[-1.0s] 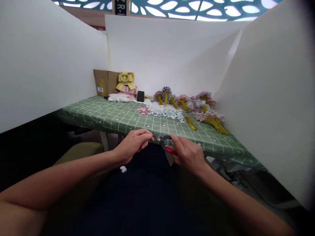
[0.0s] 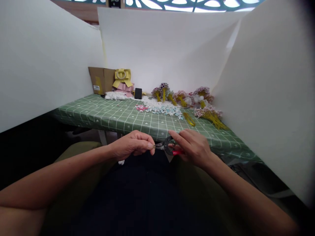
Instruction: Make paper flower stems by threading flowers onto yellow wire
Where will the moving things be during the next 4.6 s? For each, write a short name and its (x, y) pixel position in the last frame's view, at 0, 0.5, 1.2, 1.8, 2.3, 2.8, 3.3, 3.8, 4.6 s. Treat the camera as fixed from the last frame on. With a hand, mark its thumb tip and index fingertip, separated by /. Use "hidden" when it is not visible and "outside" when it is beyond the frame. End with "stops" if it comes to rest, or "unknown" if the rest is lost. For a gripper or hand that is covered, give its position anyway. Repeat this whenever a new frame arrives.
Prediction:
red-handled pliers: (171, 146) (163, 146) (167, 143) (165, 143) stops
wire stem with white paper flower: (122, 162) (114, 138) hidden hidden hidden hidden hidden (126, 163) (127, 162)
left hand: (154, 147)/(152, 152) (148, 133)/(149, 136) (150, 134)/(151, 141) (149, 132)/(153, 135) (150, 133)/(152, 135) (150, 132)/(152, 135) (150, 132)/(153, 138) (151, 133)/(154, 140) (152, 135)/(155, 142)
right hand: (171, 144)/(170, 133) (156, 152)/(155, 146) (163, 148)/(163, 135) (158, 148)/(159, 141) (158, 149)/(159, 143) (158, 149)/(160, 142) (158, 149)/(161, 144) (159, 150)/(159, 144) (159, 150)/(158, 143)

